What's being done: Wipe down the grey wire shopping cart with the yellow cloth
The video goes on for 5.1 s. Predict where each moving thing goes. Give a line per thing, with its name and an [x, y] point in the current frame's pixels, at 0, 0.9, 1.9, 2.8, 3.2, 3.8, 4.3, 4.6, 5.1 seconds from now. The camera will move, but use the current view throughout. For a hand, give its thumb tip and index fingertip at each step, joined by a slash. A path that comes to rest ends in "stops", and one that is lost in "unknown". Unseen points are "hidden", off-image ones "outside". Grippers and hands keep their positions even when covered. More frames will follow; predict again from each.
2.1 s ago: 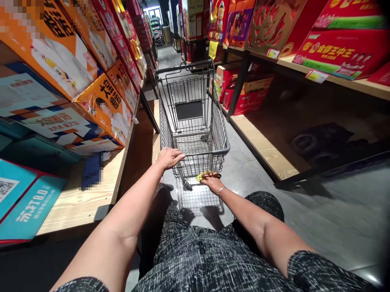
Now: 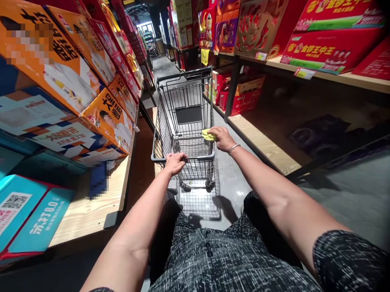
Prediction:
grey wire shopping cart: [186, 131] [188, 127] [185, 130] [192, 127] [200, 126] [206, 127] [214, 128] stops
yellow cloth: [208, 135] [203, 180] [201, 149] [205, 135] [197, 141] [190, 179] [199, 149] [202, 176] [218, 135]
left hand: [182, 163]/[188, 161] [182, 154]/[176, 161] [197, 161]/[198, 158] [196, 160]/[189, 162] [180, 157]/[181, 160] [175, 146]/[185, 154] [176, 146]/[187, 155] stops
right hand: [217, 141]/[207, 136] [207, 182]/[203, 184] [209, 149]/[201, 147] [209, 136]/[205, 136] [203, 147]/[196, 139] [193, 183]/[189, 185] [201, 158]/[195, 155] [206, 178]/[201, 180] [222, 146]/[215, 135]

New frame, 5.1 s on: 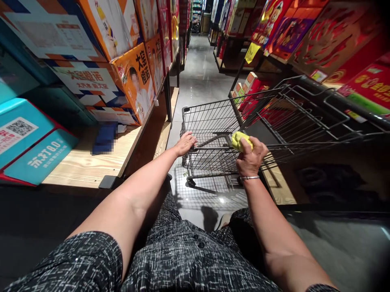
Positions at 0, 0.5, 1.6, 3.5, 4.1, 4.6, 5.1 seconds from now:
grey wire shopping cart: [244, 134] [249, 137] [241, 133] hidden [246, 141] [241, 142] [237, 143]
yellow cloth: [240, 141] [202, 144] [208, 165] [229, 158] [215, 172] [288, 152] [212, 139]
left hand: [196, 137]/[196, 147] [193, 135]/[192, 142] [206, 140]/[206, 140] unknown
right hand: [240, 154]/[237, 140] [210, 154]/[200, 146] [213, 172]/[207, 170] [234, 164]/[228, 158] [218, 178]/[212, 176] [280, 163]/[281, 151] [215, 147]/[209, 141]

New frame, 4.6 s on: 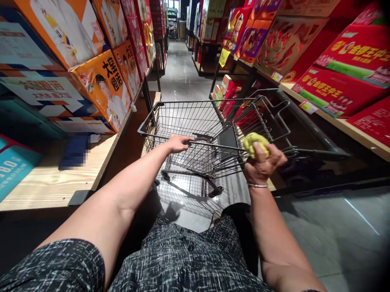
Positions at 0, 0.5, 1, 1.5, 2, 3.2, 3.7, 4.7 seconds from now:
grey wire shopping cart: [216, 140] [213, 141] [214, 141] [213, 138] [210, 137] stops
yellow cloth: [254, 144] [190, 140] [248, 147] [201, 169] [238, 153] hidden [204, 174] [253, 150]
left hand: [187, 148]/[194, 141] [182, 147]/[189, 141] [188, 148]/[195, 140] [198, 148]/[207, 141] [200, 139]/[204, 138] [196, 137]/[198, 136] [198, 139]/[199, 136] [194, 131]/[193, 139]
right hand: [250, 155]/[248, 144] [193, 147]/[187, 142] [252, 158]/[247, 147] [202, 175]/[197, 171] [240, 159]/[236, 154] unknown

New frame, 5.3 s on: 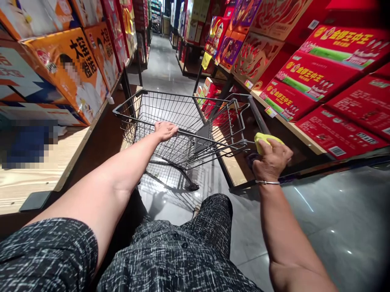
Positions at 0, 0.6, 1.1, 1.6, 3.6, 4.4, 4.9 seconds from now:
grey wire shopping cart: [192, 133] [188, 133] [179, 135] [176, 133] [167, 126] [167, 129] [168, 122]
yellow cloth: [265, 143] [256, 143] [228, 154] [181, 165] hidden [205, 125] [158, 139]
left hand: [178, 127]/[177, 135] [178, 129]/[177, 132] [178, 133]/[173, 123] [163, 131]/[161, 121] [167, 137]/[159, 121] [161, 134]/[155, 119] [155, 130]/[152, 117]
right hand: [260, 152]/[258, 140] [257, 152]/[255, 139] [232, 165]/[229, 149] [188, 176]/[178, 155] unknown

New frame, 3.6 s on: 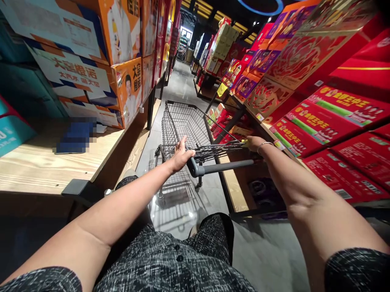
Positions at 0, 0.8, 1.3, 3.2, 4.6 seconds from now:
yellow cloth: hidden [225, 147] [192, 152] [251, 155] [233, 146]
left hand: [194, 152]/[186, 136] [189, 148]/[182, 133] [185, 144]/[181, 131] unknown

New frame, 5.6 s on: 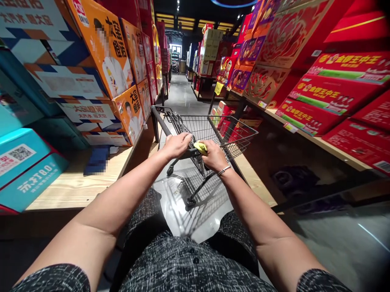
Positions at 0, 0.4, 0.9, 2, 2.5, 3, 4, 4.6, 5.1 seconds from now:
grey wire shopping cart: [204, 146] [208, 149] [210, 154] [204, 157] [203, 160] [199, 156] [202, 154] [205, 153] [207, 153]
yellow cloth: [200, 148] [207, 150] [233, 155] [200, 157] [191, 158] [184, 118] [178, 121] [179, 129] [190, 162]
left hand: [191, 136]/[190, 141] [182, 146]/[177, 148] [179, 148]/[180, 135] [186, 144]/[179, 136] [176, 147]/[175, 131] [180, 152]/[177, 133] [178, 153]/[179, 135] stops
right hand: [205, 155]/[198, 144] [216, 154]/[206, 148] [235, 158]/[231, 155] [199, 163]/[198, 157] [195, 165]/[192, 160] [186, 125]/[186, 116] [177, 132]/[175, 122] [180, 136]/[178, 130] [189, 165]/[188, 165]

